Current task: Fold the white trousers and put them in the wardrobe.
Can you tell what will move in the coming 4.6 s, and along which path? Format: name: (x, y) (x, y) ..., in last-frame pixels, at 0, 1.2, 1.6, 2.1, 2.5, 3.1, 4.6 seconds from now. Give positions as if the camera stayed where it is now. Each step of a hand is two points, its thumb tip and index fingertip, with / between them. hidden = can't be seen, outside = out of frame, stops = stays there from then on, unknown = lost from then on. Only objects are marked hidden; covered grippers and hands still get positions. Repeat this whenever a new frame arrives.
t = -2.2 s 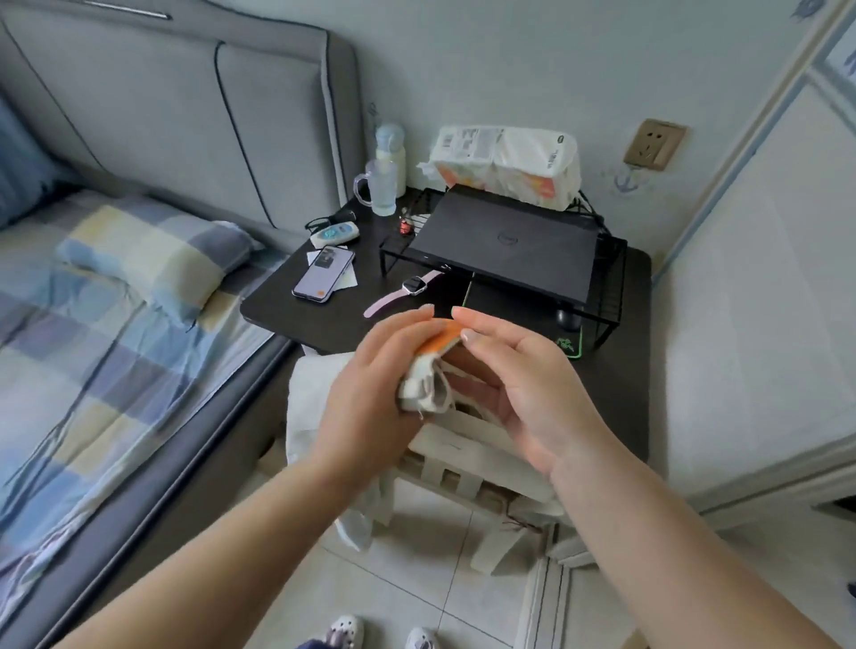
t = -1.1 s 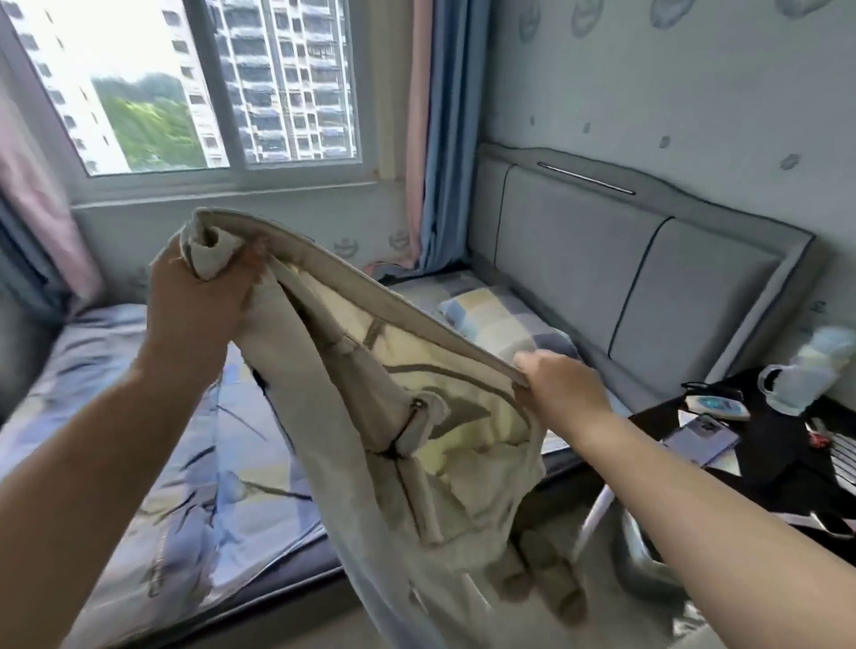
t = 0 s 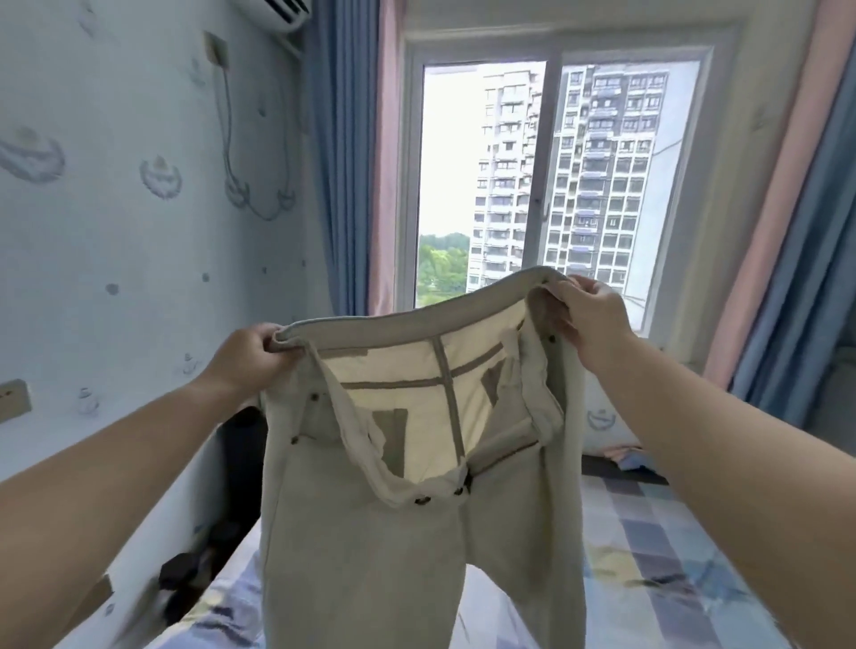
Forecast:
white trousers: (428, 542) (529, 464) (353, 592) (285, 637) outside (291, 645) outside
left hand: (307, 350)/(302, 353) (405, 384)/(396, 388) (237, 540)/(229, 558) (160, 625)/(152, 632) outside/(199, 631) (217, 606)/(210, 618) (252, 604)/(258, 576)
right hand: (542, 278)/(564, 288) (534, 272)/(526, 266) (366, 434)/(356, 431) (281, 517)/(292, 504) (289, 602)/(308, 594) (300, 586)/(299, 575) (293, 638)/(298, 625)

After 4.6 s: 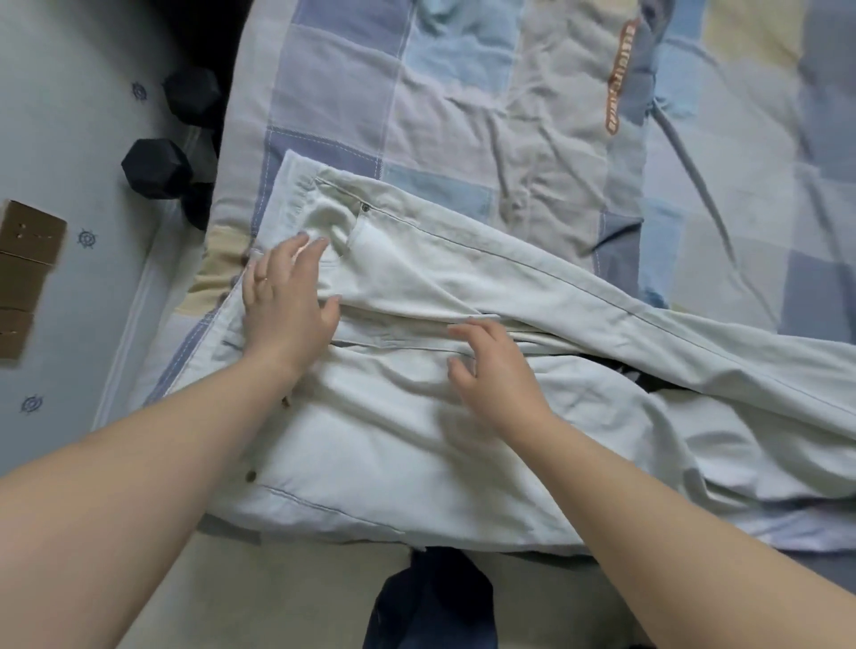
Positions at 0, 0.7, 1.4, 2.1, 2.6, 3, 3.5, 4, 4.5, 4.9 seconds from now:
white trousers: (575, 381) (673, 379) outside outside (797, 356) (796, 376) (782, 406) outside outside outside
left hand: (331, 296)/(318, 238) (827, 398)/(827, 396) outside outside outside outside (842, 485)/outside outside outside outside
right hand: (451, 357)/(447, 324) outside outside outside outside outside outside outside outside outside

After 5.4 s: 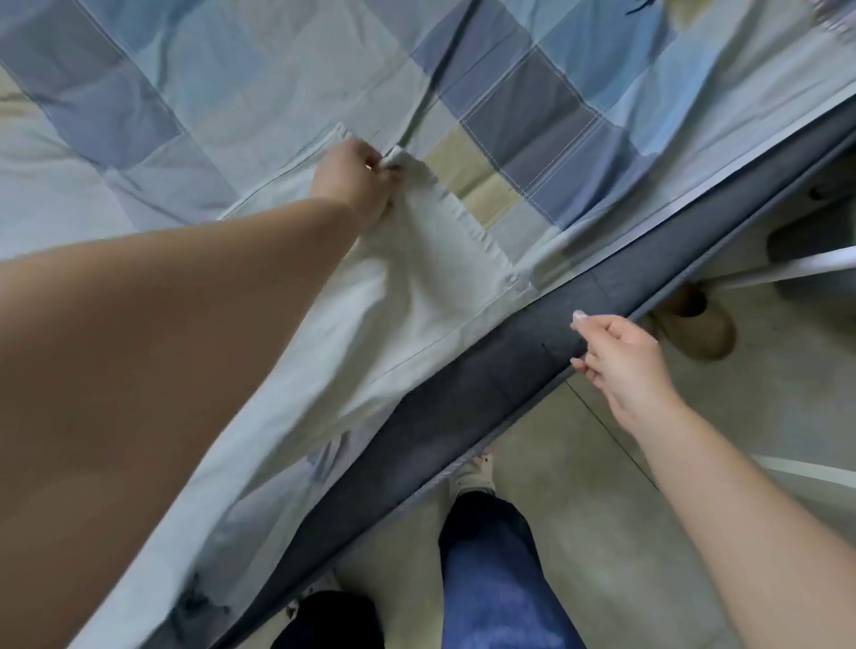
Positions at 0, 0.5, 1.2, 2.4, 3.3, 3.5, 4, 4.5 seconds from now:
white trousers: (254, 442) (273, 431) (282, 442) (270, 439) (183, 449) (122, 484) (107, 506) (106, 532)
left hand: (392, 166)/(389, 186) (400, 198)/(402, 207) (428, 220)/(423, 230) (341, 320)/(342, 307) (133, 468)/(134, 454) (95, 603)/(104, 594) outside outside
right hand: (570, 317)/(569, 331) (471, 299)/(477, 316) (494, 312)/(506, 292) (496, 319)/(506, 294) (275, 398)/(271, 378) (223, 586)/(209, 554) (263, 610)/(229, 595) (280, 628)/(249, 634)

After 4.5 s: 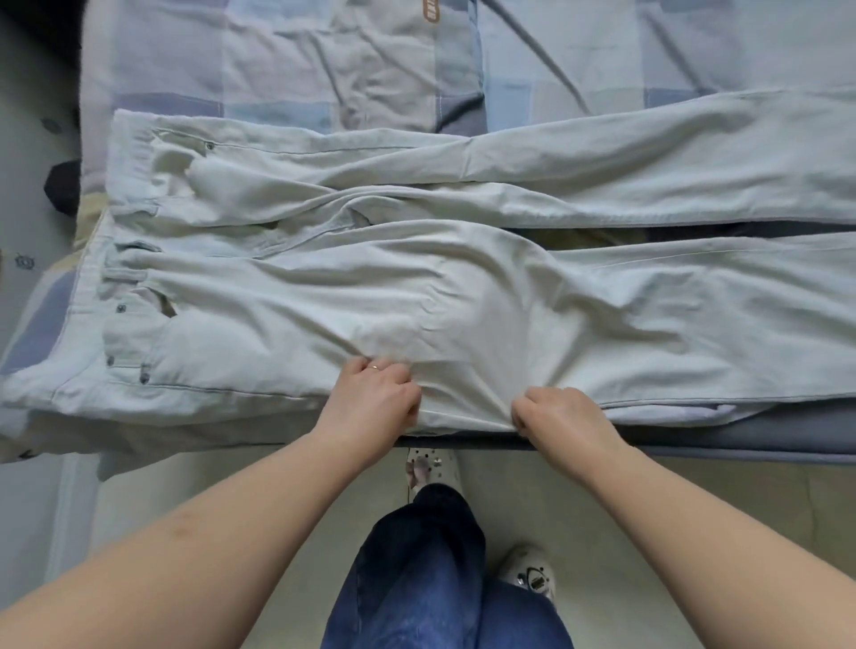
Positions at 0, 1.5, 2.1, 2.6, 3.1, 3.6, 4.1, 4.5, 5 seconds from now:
white trousers: (495, 261) (515, 309) (501, 293) (475, 295) (470, 291) (461, 282) (464, 264) (478, 267) (486, 251)
left hand: (406, 421)/(406, 419) (360, 150)/(351, 140) (327, 67)/(328, 61) (491, 97)/(506, 66) (550, 136)/(543, 69) (564, 135)/(550, 70) (634, 126)/(663, 69) (655, 132)/(686, 77) (545, 196)/(549, 191)
right hand: (555, 460)/(540, 441) (536, 144)/(535, 149) (534, 46)/(534, 44) (677, 98)/(670, 102) (791, 96)/(775, 86) (758, 83)/(821, 32) outside outside (619, 243)/(620, 231)

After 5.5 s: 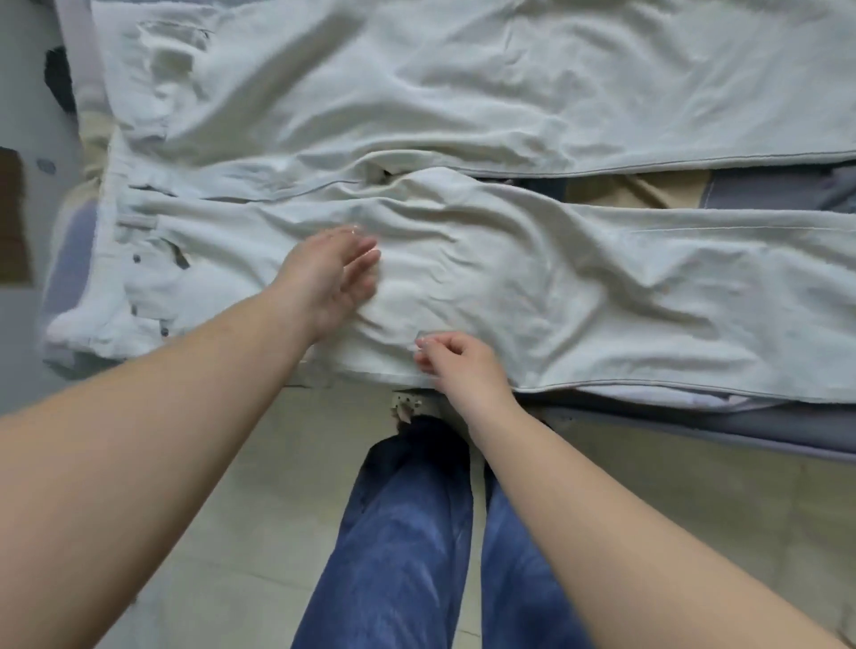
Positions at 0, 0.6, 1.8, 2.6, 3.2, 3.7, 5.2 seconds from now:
white trousers: (508, 201) (510, 196) (506, 80) (440, 76) (436, 95) (582, 100) (690, 83)
left hand: (362, 233)/(365, 230) (160, 346)/(174, 347) (158, 40)/(125, 12) (161, 91)/(89, 41) (460, 235)/(446, 188) (736, 355)/(762, 315) (825, 22)/outside
right hand: (421, 342)/(412, 349) (306, 372)/(308, 369) (301, 22)/outside (292, 27)/outside (547, 287)/(573, 247) (844, 416)/outside outside

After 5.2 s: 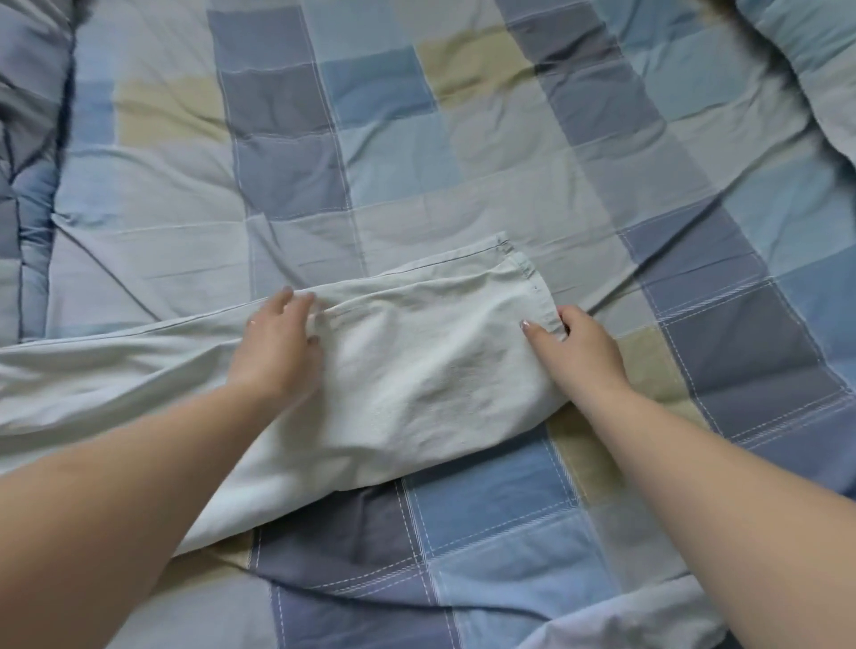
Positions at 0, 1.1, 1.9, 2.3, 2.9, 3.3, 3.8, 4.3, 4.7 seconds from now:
white trousers: (201, 415) (186, 416) (194, 445) (206, 448) (24, 508) outside outside outside outside
left hand: (312, 337)/(311, 299) (391, 430)/(388, 381) (391, 496)/(404, 417) (470, 465)/(451, 411) (196, 245)/(218, 223) outside outside outside outside
right hand: (523, 319)/(533, 319) (552, 345)/(548, 362) (592, 368)/(602, 362) (615, 372)/(630, 361) (157, 543)/(98, 457) outside outside outside outside

